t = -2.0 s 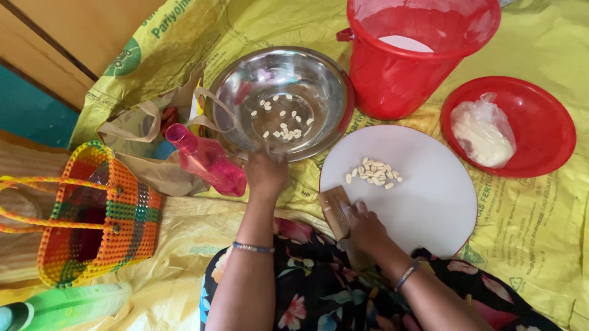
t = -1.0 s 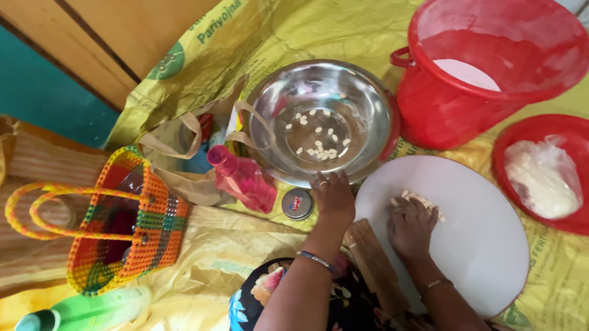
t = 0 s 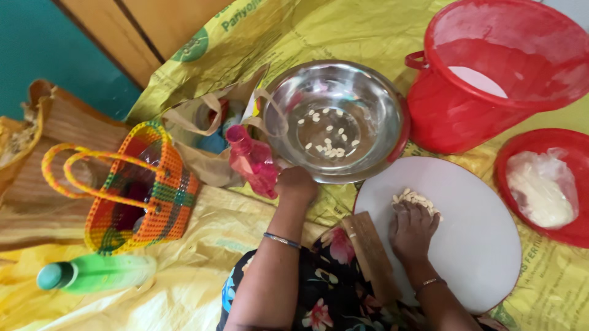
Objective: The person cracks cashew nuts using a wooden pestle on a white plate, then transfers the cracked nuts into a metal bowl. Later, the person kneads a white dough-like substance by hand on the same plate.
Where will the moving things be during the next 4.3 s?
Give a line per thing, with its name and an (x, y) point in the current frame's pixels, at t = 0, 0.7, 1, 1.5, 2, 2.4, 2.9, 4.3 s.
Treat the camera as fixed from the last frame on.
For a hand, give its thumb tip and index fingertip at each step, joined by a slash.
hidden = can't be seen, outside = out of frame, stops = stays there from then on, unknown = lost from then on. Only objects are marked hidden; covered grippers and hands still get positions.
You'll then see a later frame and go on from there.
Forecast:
steel bowl: (334, 121) (334, 121) (334, 121) (333, 128) (336, 131) (334, 129) (334, 126) (312, 124)
pink plastic bottle: (253, 163) (253, 163) (253, 163) (253, 163) (253, 163) (253, 163) (253, 163) (366, 172)
left hand: (311, 183)/(303, 179) (293, 192)/(273, 184) (306, 182)/(293, 171) (345, 188)/(345, 182) (360, 212)/(353, 182) (361, 217)/(354, 193) (287, 127)/(258, 106) (250, 129)/(220, 113)
right hand: (395, 218)/(397, 206) (397, 220)/(400, 206) (399, 217)/(402, 205) (407, 213)/(415, 199) (363, 158)/(365, 152) (351, 153)/(348, 150) (320, 154)/(318, 136) (364, 195)/(395, 158)

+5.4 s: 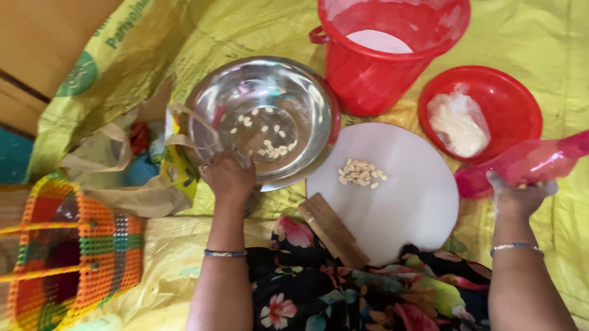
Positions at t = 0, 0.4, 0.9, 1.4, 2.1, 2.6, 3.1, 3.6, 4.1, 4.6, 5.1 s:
steel bowl: (262, 123) (263, 122) (263, 122) (263, 122) (268, 125) (267, 140) (267, 148) (266, 153) (266, 152) (261, 157) (263, 157)
pink plastic bottle: (525, 165) (477, 179) stops
small round metal tin: (250, 201) (250, 201) (236, 213) (219, 227) (229, 229) (205, 233) stops
left hand: (251, 159)/(232, 151) (247, 185)/(231, 183) (257, 200)/(229, 187) (225, 228)/(208, 225) (240, 226)/(217, 221) (205, 198)/(198, 199) (265, 165)/(263, 164) (271, 176)/(270, 178) (260, 174)/(261, 183) (279, 188)/(274, 168) (239, 155)/(241, 156)
right hand: (492, 171)/(533, 166) (446, 177)/(446, 177) (431, 179)/(447, 168) (416, 178)/(431, 166) (293, 190)/(281, 179) (299, 203)/(290, 195) (292, 222)/(283, 211) (296, 231)/(289, 215) (296, 233)/(288, 214) (294, 234)/(285, 217) (294, 231)/(284, 218)

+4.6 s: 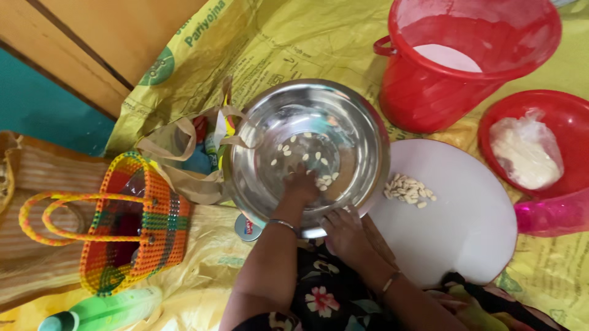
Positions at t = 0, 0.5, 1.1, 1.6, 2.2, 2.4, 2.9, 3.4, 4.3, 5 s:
steel bowl: (307, 158) (309, 158) (307, 160) (309, 159) (299, 155) (297, 155) (296, 153) (297, 159) (299, 157) (308, 139)
bunch of small pale pieces: (409, 189) (409, 189) (409, 189) (409, 189) (409, 189) (409, 189) (409, 189) (409, 189) (398, 184) (414, 175)
left hand: (319, 191)/(315, 170) (283, 154)/(284, 155) (270, 147)/(278, 143) (301, 155)/(298, 164) (380, 240)/(364, 221) (382, 242)/(367, 219) (377, 236)/(364, 219) (365, 224)/(354, 216) (362, 216)/(346, 196) (351, 202)/(341, 179)
right hand: (329, 239)/(322, 220) (330, 236)/(322, 221) (332, 240)/(324, 224) (334, 237)/(325, 221) (345, 206)/(344, 202) (335, 192)/(329, 193) (367, 149)/(360, 139) (422, 196)/(438, 177) (410, 205)/(409, 185) (424, 159)/(415, 160)

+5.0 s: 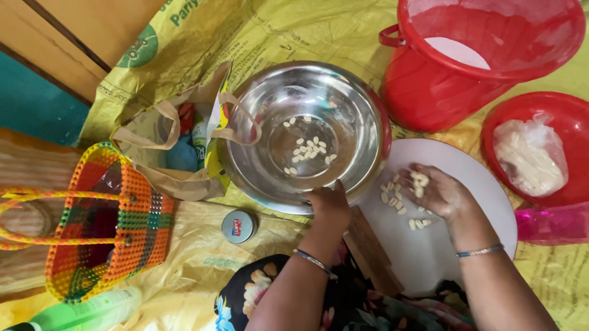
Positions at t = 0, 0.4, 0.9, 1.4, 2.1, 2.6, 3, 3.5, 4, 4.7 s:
steel bowl: (303, 137) (303, 136) (303, 136) (300, 138) (302, 127) stops
bunch of small pale pieces: (417, 185) (333, 161) (309, 150) stops
left hand: (345, 207)/(335, 182) (365, 229)/(338, 190) (363, 225)/(347, 197) (357, 233)/(349, 206) (356, 219)/(347, 203) (313, 172)/(270, 148) (300, 171)/(259, 153) (300, 173)/(272, 171) (306, 179)/(280, 173) (304, 178)/(277, 168)
right hand: (421, 166)/(412, 167) (341, 141)/(335, 151) (399, 177)/(400, 170) (406, 209)/(415, 185) (380, 197)/(386, 186) (413, 181)/(409, 178) (411, 148)/(393, 152) (405, 144)/(391, 144) (436, 195)/(445, 192) (397, 227)/(404, 195)

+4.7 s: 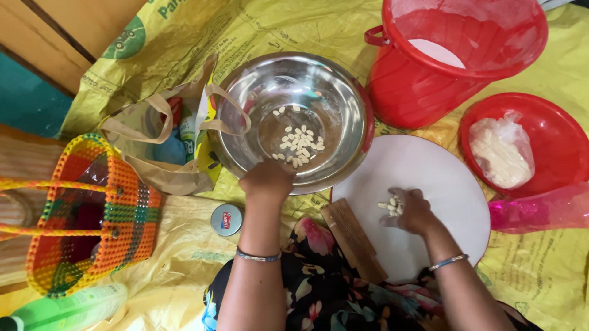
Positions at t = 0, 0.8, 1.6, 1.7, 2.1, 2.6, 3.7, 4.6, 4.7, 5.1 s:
steel bowl: (291, 122) (291, 124) (292, 124) (292, 124) (293, 124) (295, 125) (303, 117) (289, 111) stops
ridged wooden board: (354, 241) (354, 241) (354, 241) (354, 241) (354, 241) (354, 241) (354, 241) (352, 250) (353, 251) (353, 260)
left hand: (296, 174)/(269, 165) (289, 168)/(248, 151) (290, 171)/(250, 154) (291, 171)/(251, 154) (290, 171)/(252, 154) (292, 171)/(251, 152) (348, 211)/(317, 185) (350, 239)/(345, 207) (351, 240)/(345, 207) (357, 240)/(350, 205)
right hand: (384, 222)/(392, 191) (400, 175)/(392, 172) (392, 222)/(403, 211) (384, 229)/(394, 218) (369, 218)/(374, 210) (384, 186)/(375, 185) (448, 229)/(436, 226) (414, 210)/(425, 188) (417, 206)/(430, 185) (432, 172)/(452, 162)

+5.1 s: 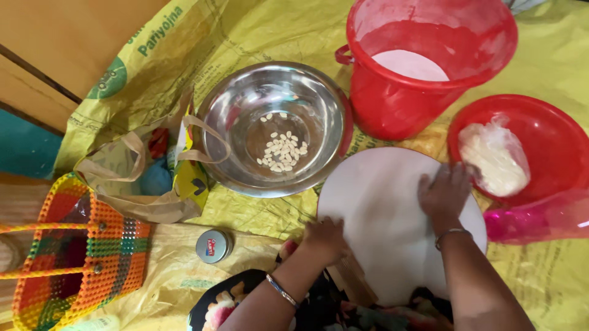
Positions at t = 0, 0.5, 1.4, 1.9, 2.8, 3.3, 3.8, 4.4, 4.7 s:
ridged wooden board: (350, 274) (351, 275) (352, 265) (354, 266) (344, 275) (314, 293) stops
dough in clear plastic bag: (494, 158) (494, 158) (487, 150) (486, 149) (476, 159) (382, 221) (380, 223) (386, 231) (387, 230)
red plastic bucket lid: (520, 149) (520, 149) (502, 133) (502, 141) stops
left hand: (348, 254)/(339, 218) (348, 251)/(343, 215) (344, 243)/(341, 206) (346, 243)/(341, 206) (352, 236)/(344, 204) (389, 248)/(376, 234) (376, 258)/(371, 251) (372, 278)/(366, 274) (367, 284)/(364, 275)
right hand: (424, 176)/(445, 163) (434, 163)/(452, 153) (462, 156)/(471, 147) (464, 160)/(488, 147) (533, 123)/(531, 140) (398, 236)/(403, 236) (396, 259)/(411, 255) (399, 283)/(399, 282) (394, 256)/(389, 233)

